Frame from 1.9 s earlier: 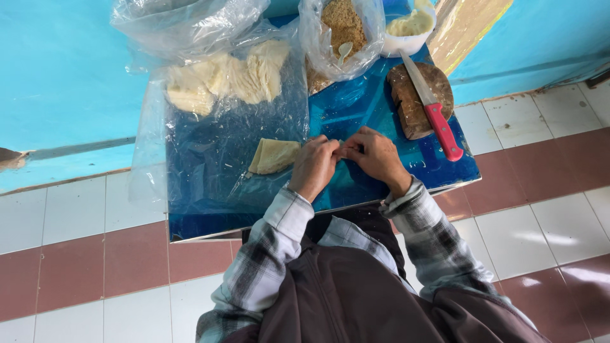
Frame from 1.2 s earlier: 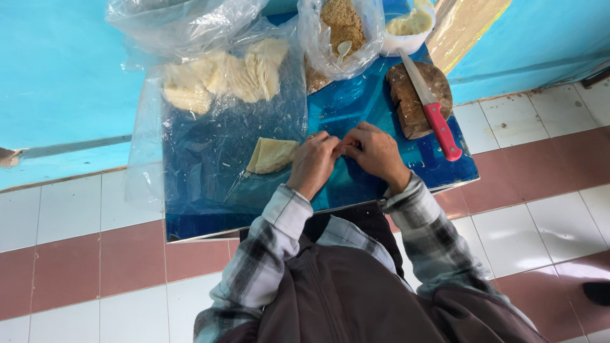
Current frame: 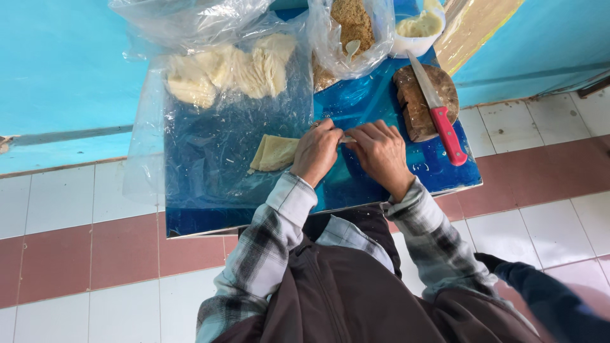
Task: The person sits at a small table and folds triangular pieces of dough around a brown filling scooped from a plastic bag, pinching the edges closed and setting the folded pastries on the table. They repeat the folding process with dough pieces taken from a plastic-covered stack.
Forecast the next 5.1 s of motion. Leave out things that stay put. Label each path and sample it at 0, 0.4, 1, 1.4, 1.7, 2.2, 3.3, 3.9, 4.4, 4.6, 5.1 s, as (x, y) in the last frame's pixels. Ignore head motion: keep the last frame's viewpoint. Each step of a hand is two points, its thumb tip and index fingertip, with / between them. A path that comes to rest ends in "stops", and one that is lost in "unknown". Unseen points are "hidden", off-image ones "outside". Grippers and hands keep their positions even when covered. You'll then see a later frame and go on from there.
triangular dough wrapper: hidden hidden hidden hidden (278, 148) (281, 146) (341, 161) stops
left hand: (335, 140)/(340, 137) (340, 123)/(337, 123) (279, 163)/(271, 153) (272, 156)/(268, 155) (266, 157)/(264, 152) (275, 151)/(267, 149) (325, 179)/(327, 172) stops
right hand: (348, 143)/(348, 135) (345, 134)/(340, 124) outside (297, 160)/(294, 151) (282, 154)/(285, 147) (290, 146)/(288, 142) (414, 69)/(425, 45) (421, 31)/(415, 26) (356, 159)/(337, 147) (363, 167)/(342, 149) (383, 149)/(366, 149)

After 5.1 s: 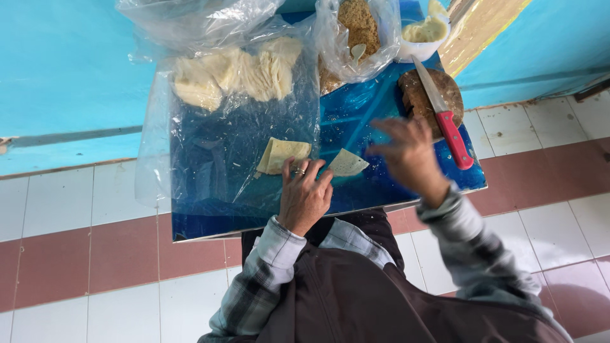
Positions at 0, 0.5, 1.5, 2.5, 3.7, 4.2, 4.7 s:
small plastic spoon: (357, 51) (355, 51) (367, 26) (351, 159) (357, 150) (360, 41) (350, 50)
left hand: (327, 182)/(328, 175) (328, 185)/(329, 173) (330, 185)/(331, 175) (329, 171)/(322, 171) (327, 168)/(321, 170) (331, 166)/(326, 165) (335, 173)/(331, 158)
right hand: (387, 152)/(370, 152) (355, 54)/(370, 59) (389, 25)/(387, 29) (380, 156)/(378, 151) (387, 150)/(386, 147) (362, 39)/(368, 24) (359, 166)/(365, 163)

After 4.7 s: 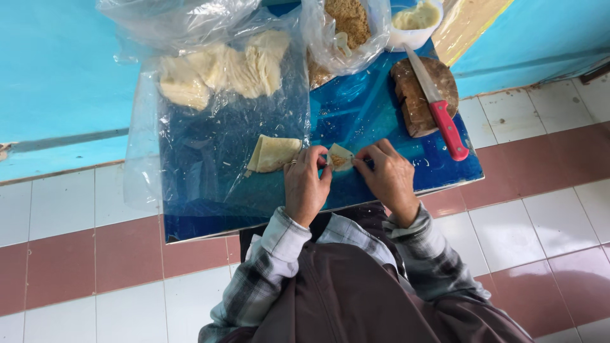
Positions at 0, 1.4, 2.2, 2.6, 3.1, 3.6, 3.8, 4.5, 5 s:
triangular dough wrapper: (339, 158) (339, 157) (335, 154) (334, 156) (334, 155) (333, 154) (331, 154) (334, 150) (336, 145)
left hand: (331, 168)/(325, 153) (336, 171)/(335, 159) (329, 162)/(328, 161) (333, 166)/(331, 162) (330, 154)/(328, 151) (334, 158)/(328, 156) (332, 156)/(328, 156) (331, 150)/(329, 149) (329, 145)/(329, 145)
right hand: (354, 160)/(360, 156) (352, 162)/(358, 158) (341, 164)/(340, 158) (336, 160)/(340, 153) (335, 158)/(341, 151) (336, 155)/(337, 151) (334, 155)/(339, 149) (339, 152)/(341, 146) (340, 145)/(339, 141)

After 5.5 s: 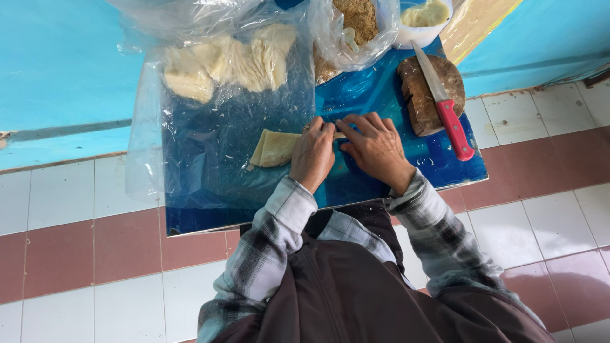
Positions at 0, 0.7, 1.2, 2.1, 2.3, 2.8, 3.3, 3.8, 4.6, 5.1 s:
triangular dough wrapper: (339, 135) (325, 96) hidden hidden hidden hidden hidden hidden hidden hidden
triangular dough wrapper: hidden hidden hidden hidden hidden hidden hidden hidden (284, 140) (318, 107)
small stack of dough wrappers: (274, 149) (274, 149) (289, 144) (267, 140) (272, 144) (270, 146) (274, 146) stops
left hand: (328, 140)/(330, 134) (285, 144)/(280, 137) (303, 160)/(298, 141) (266, 148)/(260, 134) (309, 181)/(292, 158) (278, 169)/(274, 170) (304, 177)/(298, 176) (268, 159)/(263, 139) (272, 152)/(269, 147) (284, 153)/(282, 141)
right hand: (345, 147)/(340, 126) (329, 99)/(331, 82) outside (339, 180)/(325, 139) (337, 149)/(339, 139) (286, 216)/(287, 172) (344, 157)/(350, 130) (352, 125)/(339, 115) (286, 136)/(284, 130) (330, 103)/(325, 96)

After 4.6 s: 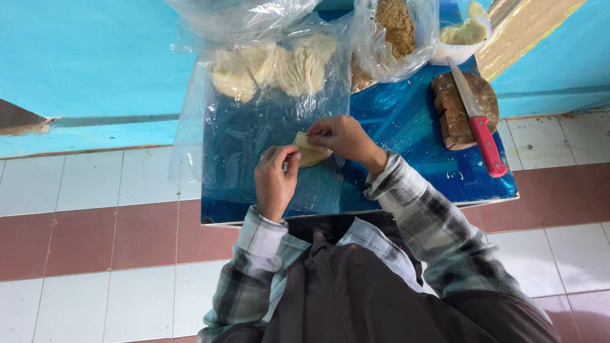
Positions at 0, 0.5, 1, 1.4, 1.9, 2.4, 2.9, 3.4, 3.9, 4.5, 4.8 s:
triangular dough wrapper: (310, 145) (348, 115) (354, 164) (355, 169) (348, 182) (352, 202) (344, 181) (348, 200) (354, 200) (359, 213) (353, 193)
left hand: (299, 154)/(297, 150) (312, 157)/(311, 144) (339, 175)/(341, 168) (342, 186)/(344, 179) (345, 187)/(342, 179) (348, 195)/(345, 179) (342, 193)/(328, 167) (347, 200)/(345, 182) (350, 202)/(348, 186) (352, 205)/(352, 192) (344, 198)/(341, 188)
right hand: (313, 141)/(311, 135) (360, 112)/(356, 105) (353, 185)/(352, 174) (351, 186)/(354, 178) (362, 190)/(355, 186) (370, 192)/(364, 188) (373, 189)/(381, 176) (357, 203)/(357, 196) (364, 199)/(359, 197) (374, 201)/(370, 195) (373, 191)/(382, 183)

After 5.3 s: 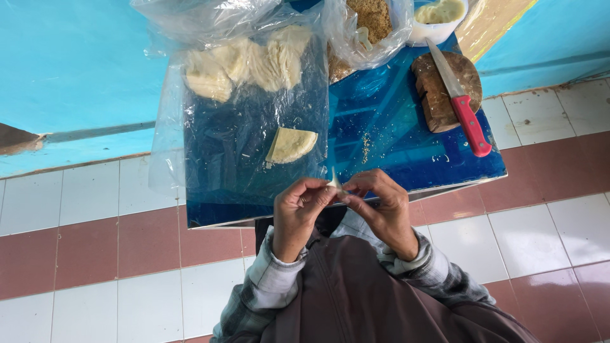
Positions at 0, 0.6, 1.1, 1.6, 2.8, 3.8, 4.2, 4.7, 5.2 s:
triangular dough wrapper: (335, 183) (335, 188) (341, 189) (343, 182) (354, 178) (401, 158) (350, 175) (353, 179) (358, 180)
triangular dough wrapper: hidden hidden (332, 191) (334, 188) (332, 187) (279, 169) (272, 171) stops
left hand: (331, 190)/(332, 185) (334, 196)/(334, 190) (323, 191)/(325, 189) (327, 189)/(322, 187) (317, 182)/(309, 177) (268, 160)/(264, 147) (337, 188)/(344, 176) (340, 201)/(336, 194) (346, 204)/(345, 192)
right hand: (342, 199)/(347, 188) (346, 198)/(349, 193) (358, 182)/(350, 183) (354, 182)/(351, 175) (358, 176)/(361, 165) (391, 160)/(402, 149) (357, 182)/(361, 160) (370, 181)/(376, 175) (430, 33)/(435, 9)

